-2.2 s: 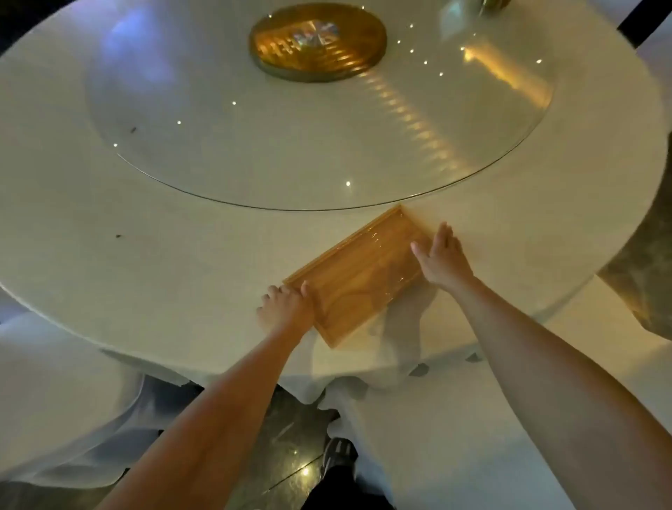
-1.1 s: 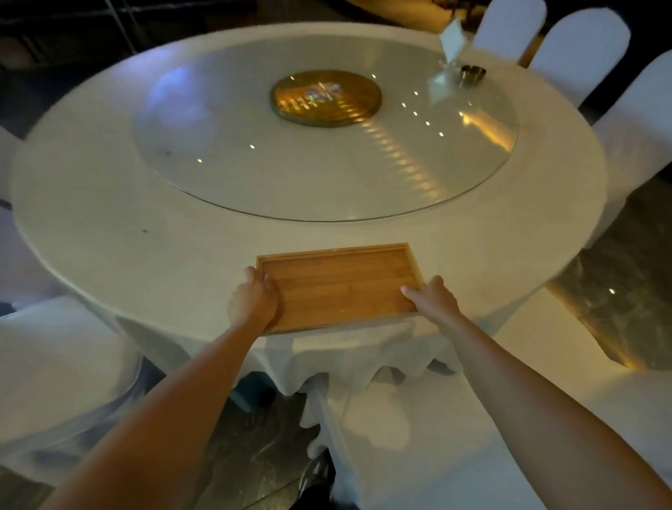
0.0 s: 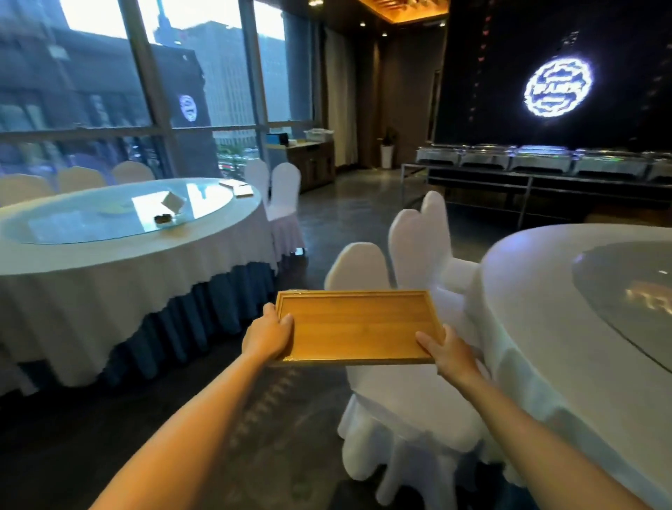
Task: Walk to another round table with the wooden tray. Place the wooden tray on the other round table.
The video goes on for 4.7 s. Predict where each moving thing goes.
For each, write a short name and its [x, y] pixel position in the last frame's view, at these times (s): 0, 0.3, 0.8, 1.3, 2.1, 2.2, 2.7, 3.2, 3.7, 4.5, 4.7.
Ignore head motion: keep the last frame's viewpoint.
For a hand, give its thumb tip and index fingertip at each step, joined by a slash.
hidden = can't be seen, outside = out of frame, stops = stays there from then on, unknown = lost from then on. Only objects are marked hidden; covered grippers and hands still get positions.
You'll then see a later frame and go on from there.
wooden tray: [357, 327] [274, 293] [245, 233] [251, 208] [272, 180] [273, 176] [268, 174] [251, 175] [250, 183] [249, 189] [249, 189]
left hand: [288, 310]/[278, 310] [212, 284]/[203, 286] [203, 228]/[193, 232] [222, 202]/[217, 205] [254, 177]/[250, 181] [255, 173]/[251, 177] [253, 173]/[249, 177] [240, 177]/[237, 182] [247, 186]/[247, 192] [247, 192]/[247, 197] [246, 193]/[247, 198]
right hand: [416, 331]/[429, 333] [319, 286]/[332, 287] [277, 225]/[285, 228] [273, 203]/[280, 206] [287, 175]/[292, 178] [288, 171]/[292, 174] [280, 169]/[283, 171] [258, 170]/[259, 173] [250, 181]/[249, 185] stops

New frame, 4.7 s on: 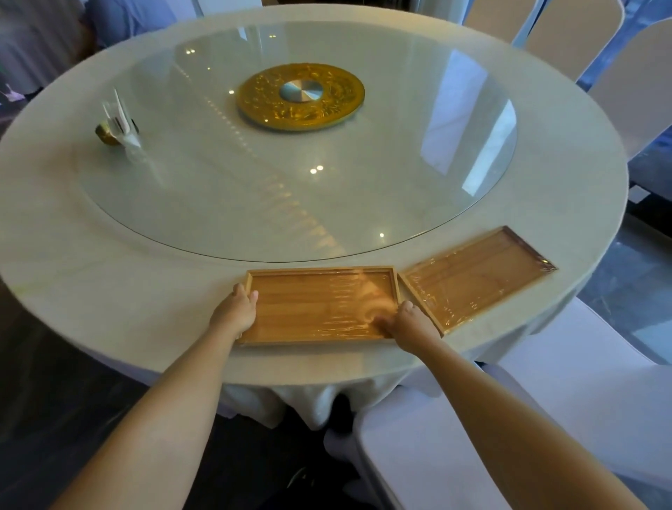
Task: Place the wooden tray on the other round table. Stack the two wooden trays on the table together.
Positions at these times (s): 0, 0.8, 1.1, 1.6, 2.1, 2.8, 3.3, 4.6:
wooden tray: [320, 305] [324, 311] [324, 311] [324, 311] [324, 311] [324, 311] [324, 311] [320, 335]
plastic-wrapped wooden tray: [478, 278] [478, 278] [478, 278] [470, 280] [477, 279] [401, 260] [320, 297] [322, 298]
left hand: [252, 289]/[240, 296] [266, 254]/[254, 255] [387, 246]/[371, 251] [420, 285]/[391, 285] [426, 278]/[391, 270] [335, 246]/[314, 255] [248, 288]/[239, 300] [251, 289]/[251, 307]
right hand: [378, 317]/[400, 314] [405, 288]/[432, 270] [493, 254]/[524, 234] [522, 254]/[546, 244] [531, 268]/[550, 267] [461, 262]/[490, 268] [376, 297]/[406, 297] [378, 296]/[389, 308]

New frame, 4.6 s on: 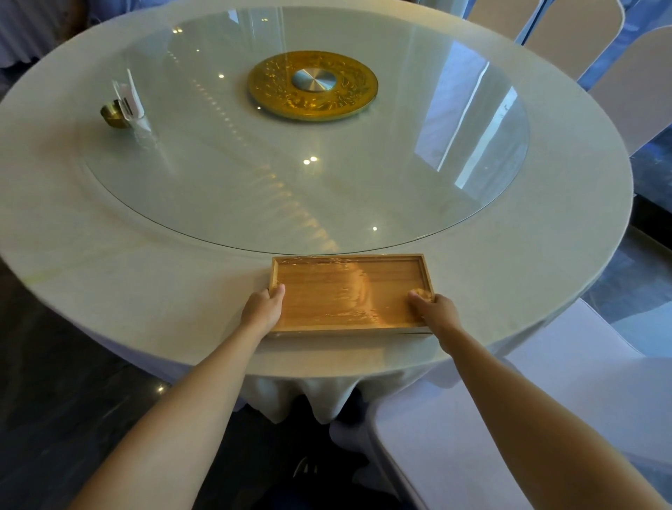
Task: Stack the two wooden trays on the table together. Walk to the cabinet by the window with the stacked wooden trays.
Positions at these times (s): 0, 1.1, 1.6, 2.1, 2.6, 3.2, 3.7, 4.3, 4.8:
wooden tray: [351, 329] [473, 355] outside hidden hidden hidden hidden hidden hidden
plastic-wrapped wooden tray: [351, 292] [501, 312] hidden hidden hidden hidden hidden hidden hidden
wooden tray: [351, 333] [468, 359] outside hidden hidden hidden hidden hidden hidden
left hand: [281, 282]/[277, 300] [417, 255]/[399, 275] outside unknown
right hand: [408, 291]/[416, 303] [593, 360]/[580, 367] unknown

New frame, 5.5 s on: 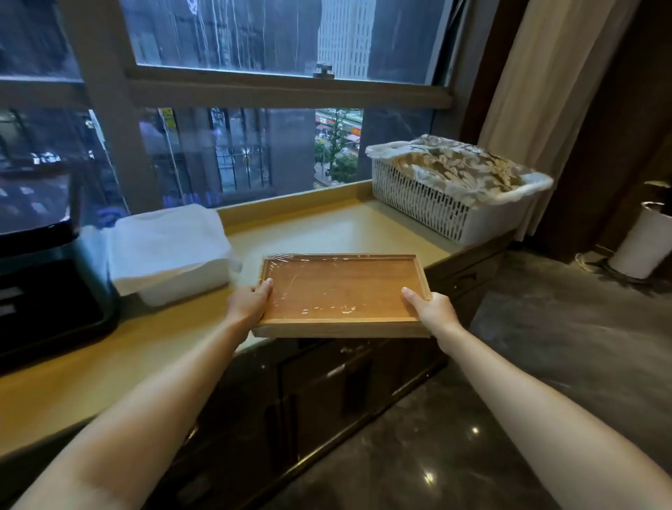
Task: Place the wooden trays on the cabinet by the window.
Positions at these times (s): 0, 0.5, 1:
wooden tray: [341, 330] [341, 243] [324, 227]
plastic-wrapped wooden tray: [341, 290] [337, 217] [315, 209]
wooden tray: [341, 335] [341, 245] [326, 229]
left hand: [270, 279]/[274, 304] [290, 214]/[290, 230] [278, 212]/[281, 227]
right hand: [403, 285]/[410, 295] [375, 207]/[380, 219] [344, 198]/[345, 208]

